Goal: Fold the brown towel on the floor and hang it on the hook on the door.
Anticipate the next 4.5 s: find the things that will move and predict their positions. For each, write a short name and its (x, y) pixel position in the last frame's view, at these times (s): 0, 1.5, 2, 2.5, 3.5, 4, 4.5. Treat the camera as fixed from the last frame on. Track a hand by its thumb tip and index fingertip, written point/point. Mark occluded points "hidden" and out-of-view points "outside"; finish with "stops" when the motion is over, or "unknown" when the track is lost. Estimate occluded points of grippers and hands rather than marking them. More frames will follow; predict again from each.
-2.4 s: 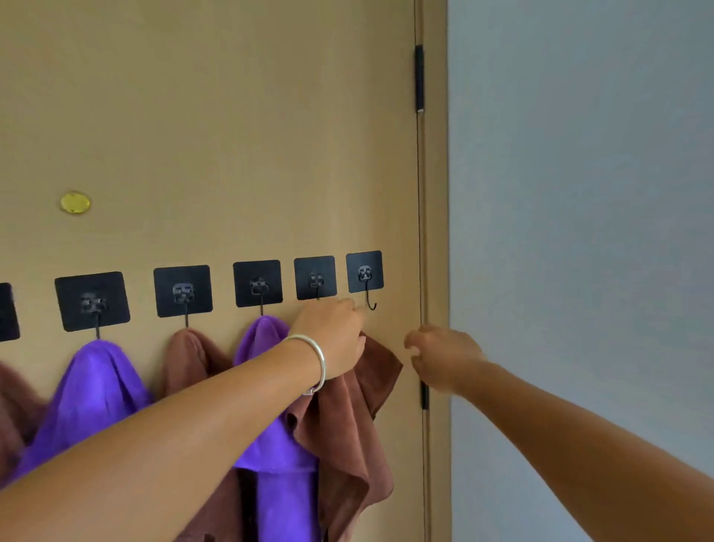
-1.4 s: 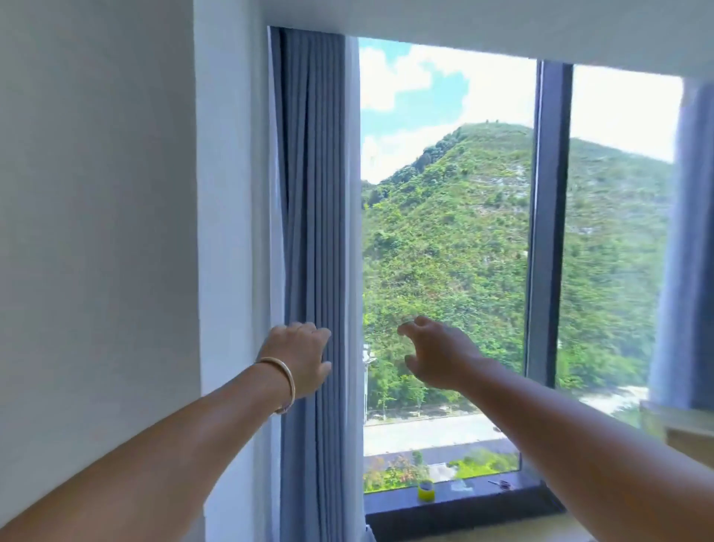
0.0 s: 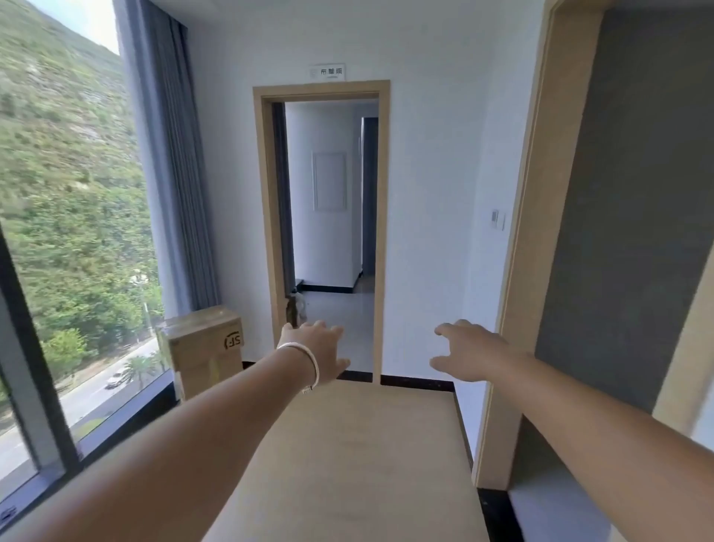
left hand: (350, 357)/(338, 333) (402, 261)/(398, 255) (414, 247)/(410, 242) (398, 240)/(396, 237) (290, 262)/(279, 263) (230, 293)/(216, 297) (200, 340)/(190, 352)
right hand: (431, 359)/(435, 326) (443, 267)/(444, 261) (447, 254)/(448, 249) (423, 242)/(423, 239) (304, 258)/(295, 255) (249, 280)/(237, 279) (212, 321)/(199, 324)

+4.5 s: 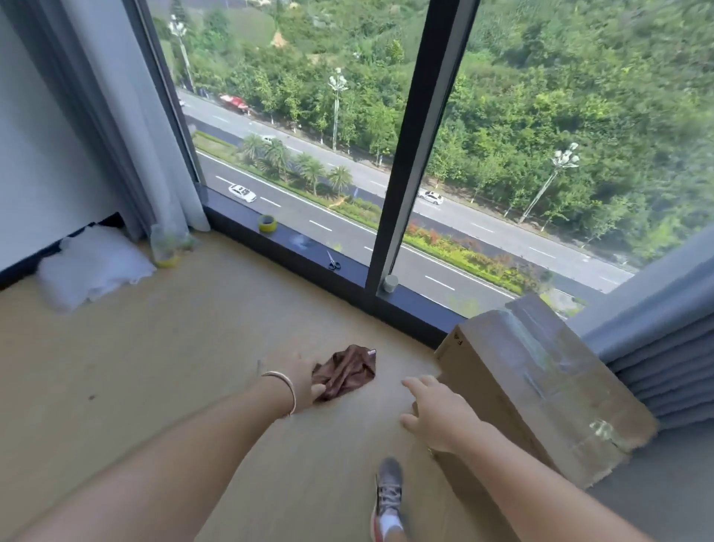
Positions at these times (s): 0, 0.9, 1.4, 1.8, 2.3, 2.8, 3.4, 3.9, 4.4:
brown towel with white tag: (345, 372) (345, 372) (341, 371) (331, 372) (255, 338) (198, 362) (252, 434) (255, 441) (260, 452)
left hand: (325, 384)/(312, 367) (320, 391)/(315, 382) (324, 386)/(320, 373) (295, 370)/(290, 377) (220, 329)/(217, 333) (228, 365)/(228, 347) (272, 505)/(269, 496) (241, 521)/(239, 494) outside
right hand: (398, 412)/(402, 376) (359, 377)/(358, 367) (370, 370)/(374, 363) (367, 361)/(363, 358) (279, 325)/(272, 308) (235, 351)/(231, 352) (315, 454)/(304, 444) (294, 479)/(278, 481) (322, 460)/(317, 463)

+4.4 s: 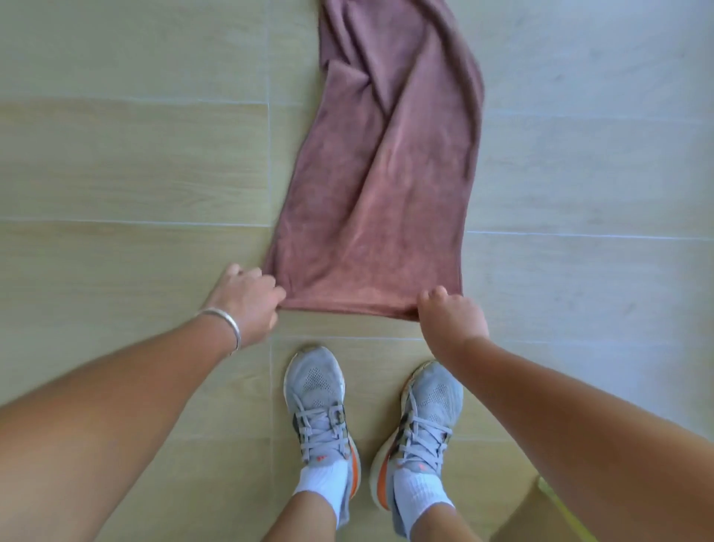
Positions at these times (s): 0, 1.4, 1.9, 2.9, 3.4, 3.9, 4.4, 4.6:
brown towel with white tag: (385, 168) hidden (354, 222) (358, 171) (357, 164) (352, 173) hidden hidden
right hand: (440, 311)/(426, 300) outside (481, 340)/(459, 335) (420, 269)/(404, 230) (432, 244)/(419, 239) (534, 94)/(533, 106) unknown

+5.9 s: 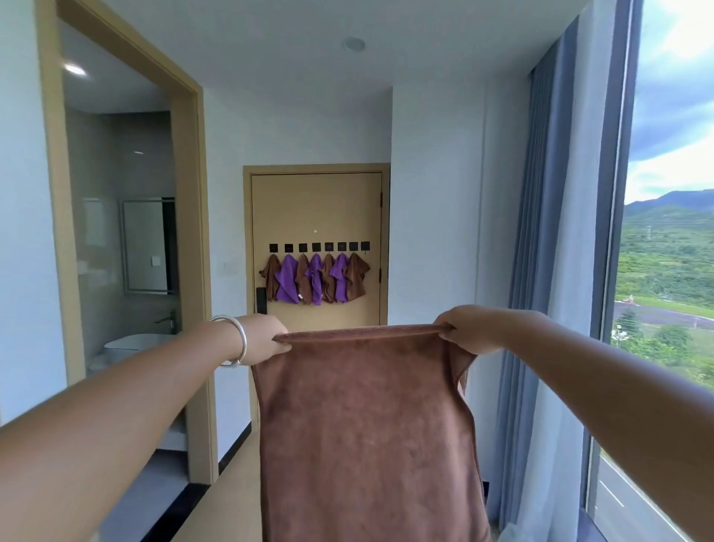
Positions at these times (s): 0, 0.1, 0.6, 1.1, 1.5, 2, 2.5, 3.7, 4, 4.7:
brown towel with white tag: (368, 436) (372, 413) (397, 348) (373, 345) (338, 314) (332, 311) (338, 289) (353, 274) (359, 274) (362, 275)
left hand: (289, 341)/(271, 352) (300, 326)/(283, 335) (339, 301)/(328, 307) (329, 301)/(321, 303) (307, 283)/(299, 285) (306, 280)/(300, 282) (314, 269)/(311, 273) (340, 257)/(348, 259) (355, 253)/(358, 251) (359, 257)/(361, 259)
right hand: (439, 329)/(439, 342) (441, 317)/(438, 328) (446, 292)/(441, 301) (411, 292)/(409, 298) (375, 279)/(373, 284) (361, 276)/(362, 282) (364, 265)/(360, 270) (374, 254)/(367, 258) (371, 252)/(370, 254) (372, 259)/(370, 260)

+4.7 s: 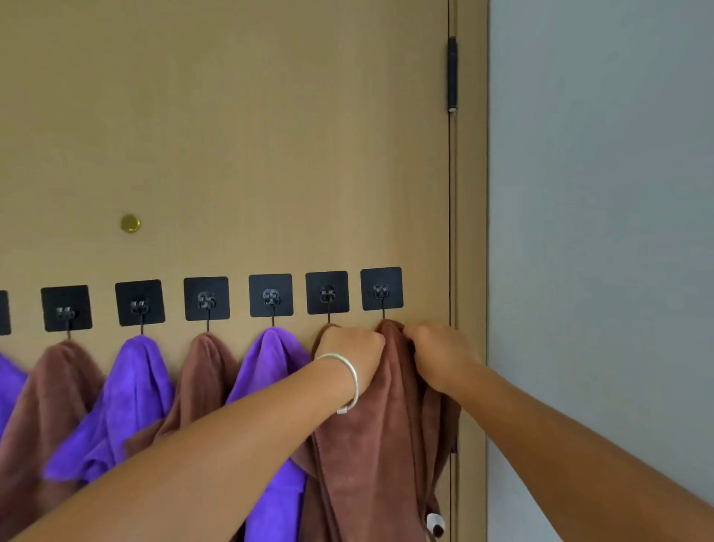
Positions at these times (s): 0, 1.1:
brown towel with white tag: (385, 436) (403, 436)
left hand: (364, 342)/(369, 345) (301, 444)/(324, 424)
right hand: (421, 345)/(408, 348) (378, 385)/(396, 345)

